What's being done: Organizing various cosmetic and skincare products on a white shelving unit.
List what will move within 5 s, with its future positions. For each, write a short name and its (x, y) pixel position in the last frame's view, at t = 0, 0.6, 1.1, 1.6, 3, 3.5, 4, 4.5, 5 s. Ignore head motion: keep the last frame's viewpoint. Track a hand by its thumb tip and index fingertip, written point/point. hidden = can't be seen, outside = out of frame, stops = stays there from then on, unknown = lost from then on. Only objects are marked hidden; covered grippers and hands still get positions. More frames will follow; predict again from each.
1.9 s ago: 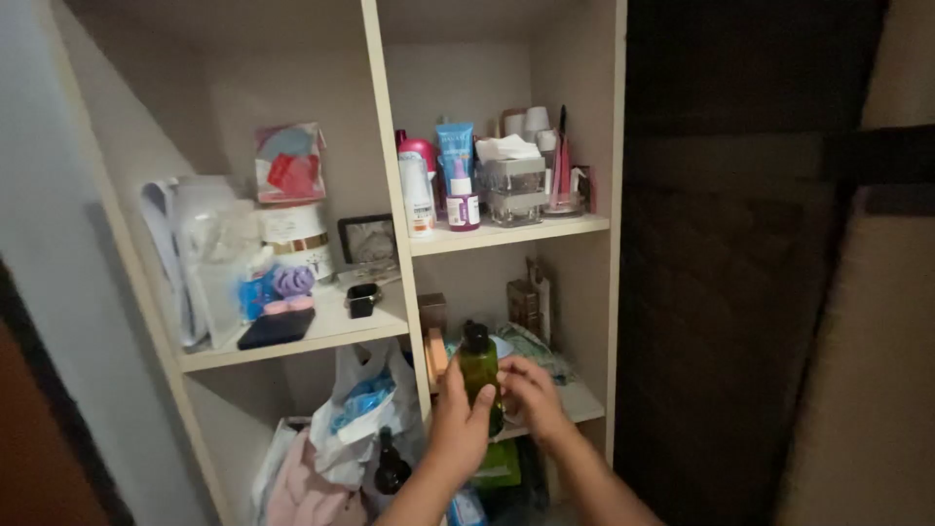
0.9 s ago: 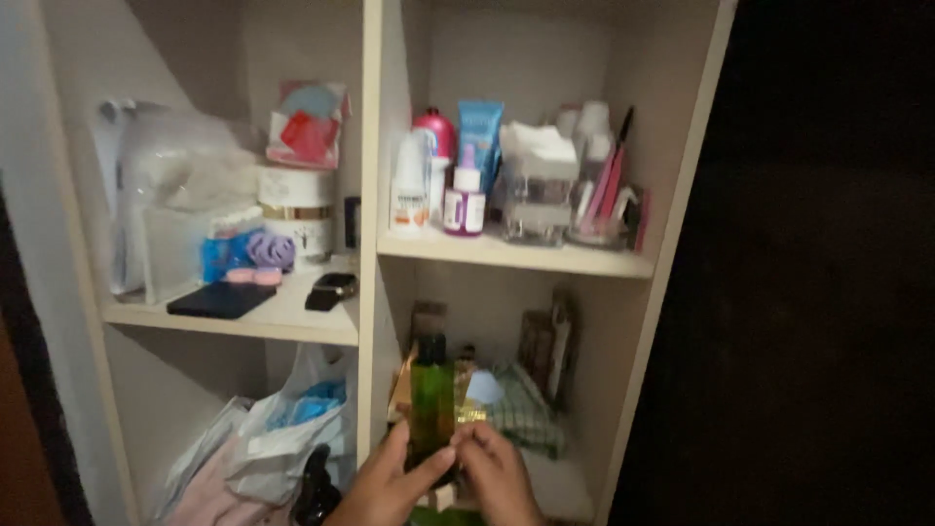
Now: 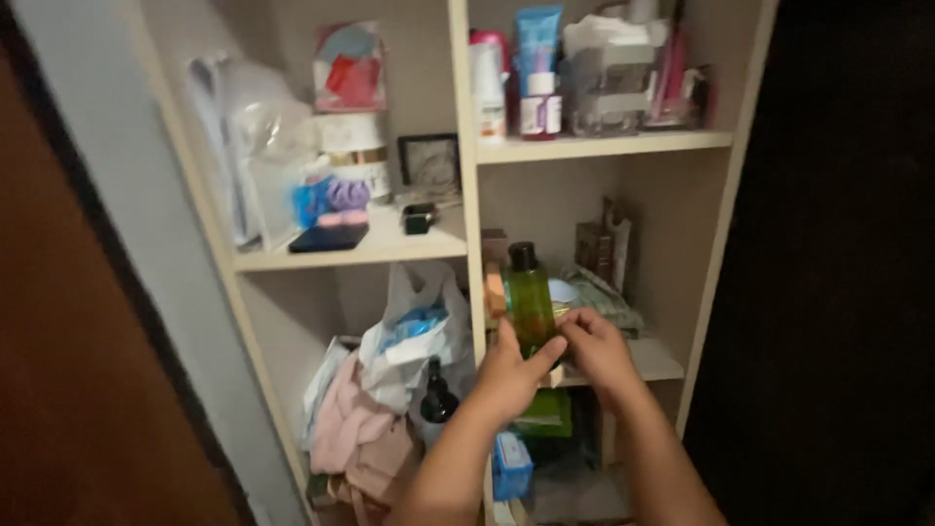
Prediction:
green bottle with black cap: (529, 305) (580, 317) (545, 297) (550, 304) (522, 331) (556, 306) (648, 313) (635, 305) (639, 315)
small teal bottle: hidden hidden hidden hidden hidden (587, 251) (628, 278) (673, 308) hidden
left hand: (564, 340)/(511, 316) (599, 364)/(555, 315) (562, 314)/(530, 290) (567, 323)/(524, 286) (546, 347)/(520, 327) (581, 331)/(520, 301) (585, 413)/(582, 369) (574, 416)/(578, 396) (517, 459)/(519, 436)
right hand: (564, 322)/(560, 325) (583, 320)/(579, 295) (594, 270)/(586, 266) (577, 295)/(567, 284) (497, 280)/(516, 272) (573, 258)/(565, 250) (620, 315)/(638, 290) (606, 338)/(636, 303) (648, 334)/(650, 295)

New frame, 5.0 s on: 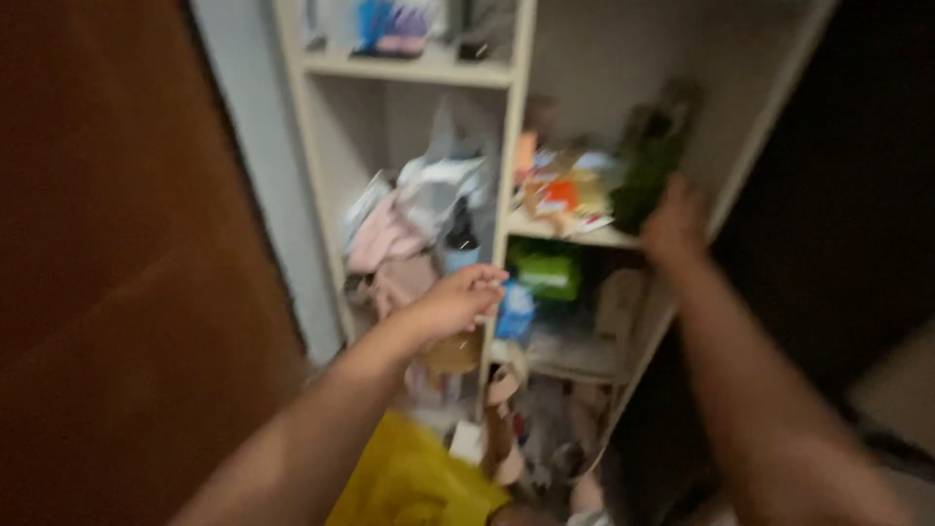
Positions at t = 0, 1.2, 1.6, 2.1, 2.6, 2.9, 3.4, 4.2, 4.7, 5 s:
green bottle with black cap: (646, 178) (646, 178) (646, 178) (646, 178) (646, 178) (698, 154) hidden hidden hidden hidden
small teal bottle: hidden (677, 222) (677, 222) (677, 222) (677, 222) (677, 222) (622, 253) (520, 311) (518, 349) hidden
yellow plastic bag: (409, 479) (432, 395) (491, 403) (491, 339) (542, 324) (557, 318) (506, 319) (477, 310) (474, 279) (470, 278)
left hand: (500, 296)/(506, 281) (371, 428)/(296, 410) (385, 367)/(405, 346) (359, 243)/(420, 240) (433, 246)/(467, 234) (442, 248)/(479, 237) (426, 246)/(455, 229) (417, 229)/(444, 214) (381, 203)/(423, 181) (380, 206)/(424, 187)
right hand: (658, 221)/(672, 184) (532, 363)/(507, 359) (641, 360)/(645, 349) (541, 423)/(537, 387) (631, 176)/(708, 126) (672, 137)/(748, 95) (642, 204)/(651, 190) (516, 339)/(505, 322) (513, 303)/(513, 301) (528, 130)/(527, 141)

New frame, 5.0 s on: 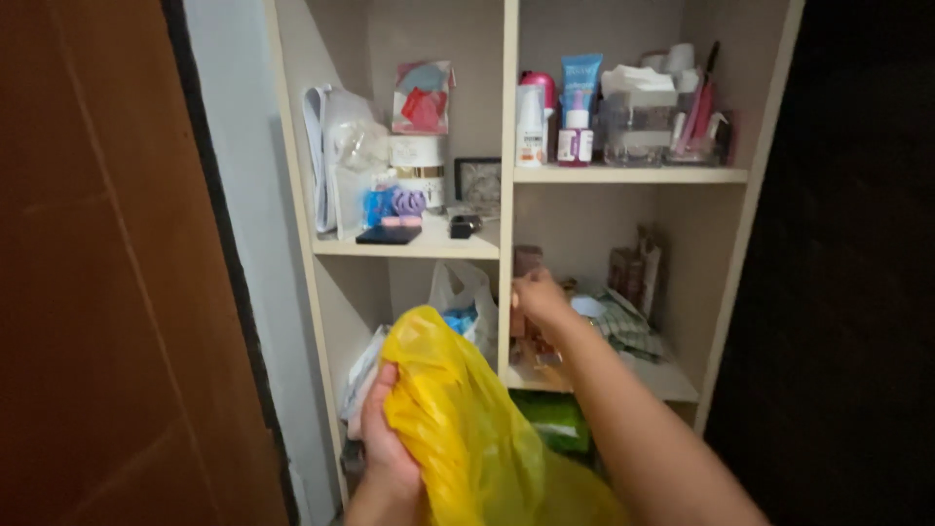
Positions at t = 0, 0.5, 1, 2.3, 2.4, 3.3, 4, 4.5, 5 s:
yellow plastic bag: (470, 435) (466, 428) (485, 438) (491, 414) (487, 420) (505, 436) (469, 429) (503, 418) (463, 450)
slim peach box: (517, 317) (516, 311) (555, 298) hidden hidden hidden hidden hidden hidden
bunch of gold and orange wrappers: (541, 351) (541, 351) (541, 351) (541, 345) (541, 337) (588, 313) (540, 435) (550, 488) outside
left hand: (387, 365)/(426, 344) (392, 364)/(431, 344) (406, 351)/(436, 332) (410, 290)/(453, 280) (411, 295)/(452, 286) (422, 307)/(462, 297) (432, 315)/(466, 303) (483, 304)/(531, 307) (412, 294)/(455, 291)
right hand: (515, 282)/(516, 290) (511, 269)/(501, 284) (571, 291)/(565, 273) (530, 354)/(545, 321) (540, 349)/(544, 323) (632, 255)/(622, 249) (468, 417)/(463, 398) outside/(384, 506) outside/(521, 502)

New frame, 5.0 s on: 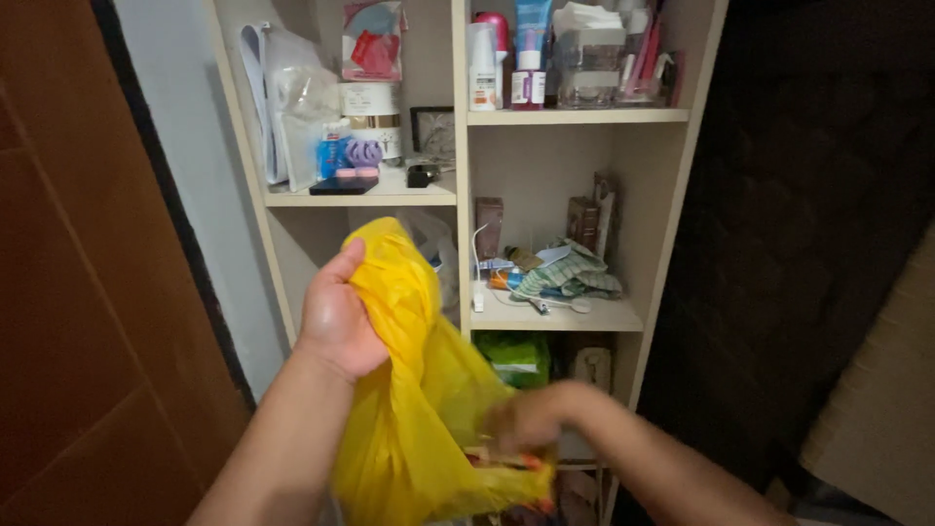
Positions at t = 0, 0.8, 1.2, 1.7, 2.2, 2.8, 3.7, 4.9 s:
yellow plastic bag: (421, 387) (430, 386) (428, 390) (434, 391) (434, 391) (434, 395) (434, 401) (432, 392)
green striped cloth: (571, 273) (555, 268) (570, 212) (609, 226) (589, 268) stops
blue tube with orange cap: (507, 281) (507, 281) (507, 281) (507, 281) (507, 281) (494, 267) (518, 238) hidden
white charging cable: (494, 292) (494, 292) (494, 292) (494, 292) (494, 292) (494, 292) (500, 278) (500, 359)
left hand: (361, 240)/(406, 236) (374, 255)/(415, 246) (376, 262)/(414, 252) (380, 263)/(419, 254) (381, 266)/(419, 256) (384, 270)/(421, 259) (386, 267)/(421, 260) (375, 256)/(414, 245)
right hand: (484, 458)/(484, 435) (574, 257)/(583, 250) (589, 177)/(577, 177) (607, 209)/(609, 194) (503, 305)/(522, 265) (531, 291)/(519, 274) (525, 274)/(527, 257) (475, 442)/(471, 426)

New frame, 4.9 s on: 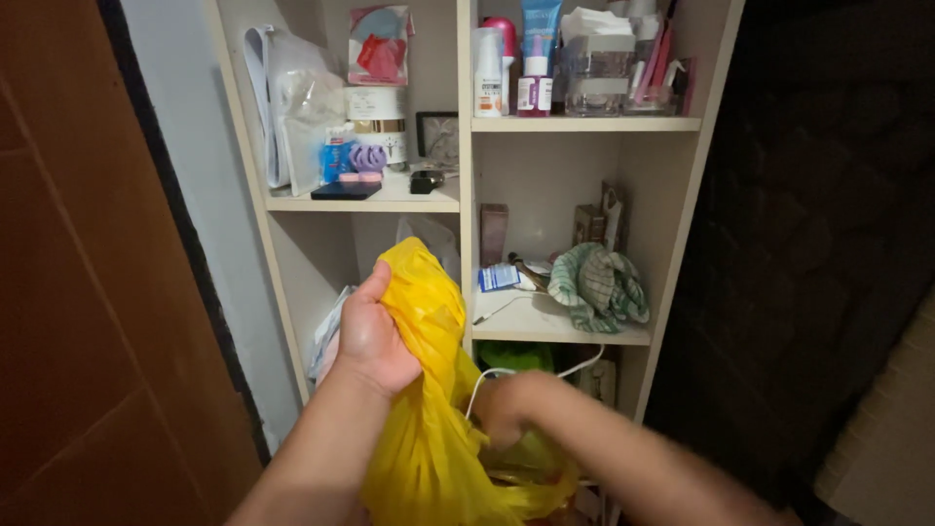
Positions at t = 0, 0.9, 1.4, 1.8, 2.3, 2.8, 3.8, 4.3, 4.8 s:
yellow plastic bag: (438, 402) (425, 396) (431, 384) (432, 350) (439, 346) (432, 350) (454, 333) (481, 282) (420, 261)
white charging cable: (511, 374) (456, 456) (454, 421) hidden hidden hidden hidden hidden hidden
small blue and white packet: (498, 278) (498, 278) (494, 265) (495, 266) (523, 241) hidden hidden hidden hidden
small white dropper bottle: hidden hidden hidden hidden (513, 269) (513, 269) (516, 256) (533, 177) (418, 111)
left hand: (383, 261)/(423, 250) (373, 274)/(415, 263) (380, 276)/(420, 265) (389, 283)/(430, 278) (395, 282)/(431, 274) (387, 278)/(425, 265) (407, 266)/(450, 257) (424, 164)/(482, 153) (363, 196)/(410, 178)
right hand: (481, 453)/(477, 435) (518, 308)/(499, 278) (508, 272)/(509, 254) (495, 281)/(508, 256) (521, 252)/(533, 236) (471, 407)/(466, 410) (514, 258)/(526, 245) (533, 171)/(522, 181) (412, 111)/(428, 112)

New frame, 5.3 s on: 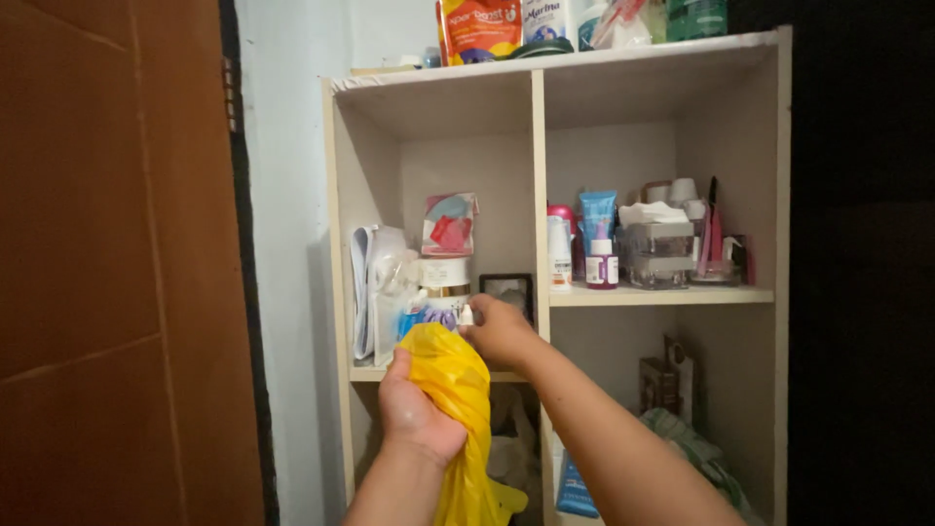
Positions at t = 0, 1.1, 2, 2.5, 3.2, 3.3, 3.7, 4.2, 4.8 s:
yellow plastic bag: (460, 424) outside (611, 432) (600, 392) (584, 378) (586, 377) (581, 382) (581, 390) (581, 492)
blue tube with orange cap: (576, 487) (581, 470) (663, 352) (630, 158) (602, 202) (605, 207) (610, 237) (614, 240) (634, 233)
left hand: (402, 346)/(440, 326) (479, 446)/(525, 434) (560, 351)/(610, 348) (551, 335)/(596, 328) (540, 330)/(584, 322) (539, 328)/(584, 323) (537, 333)/(583, 325) (534, 336)/(580, 328) (561, 362)/(579, 367)
right hand: (460, 330)/(471, 306) (564, 485)/(586, 444) (656, 358)/(647, 336) (652, 149)/(653, 124) (601, 197)/(596, 176) (600, 203)/(597, 187) (597, 205)/(597, 197) (601, 195)/(603, 184) outside

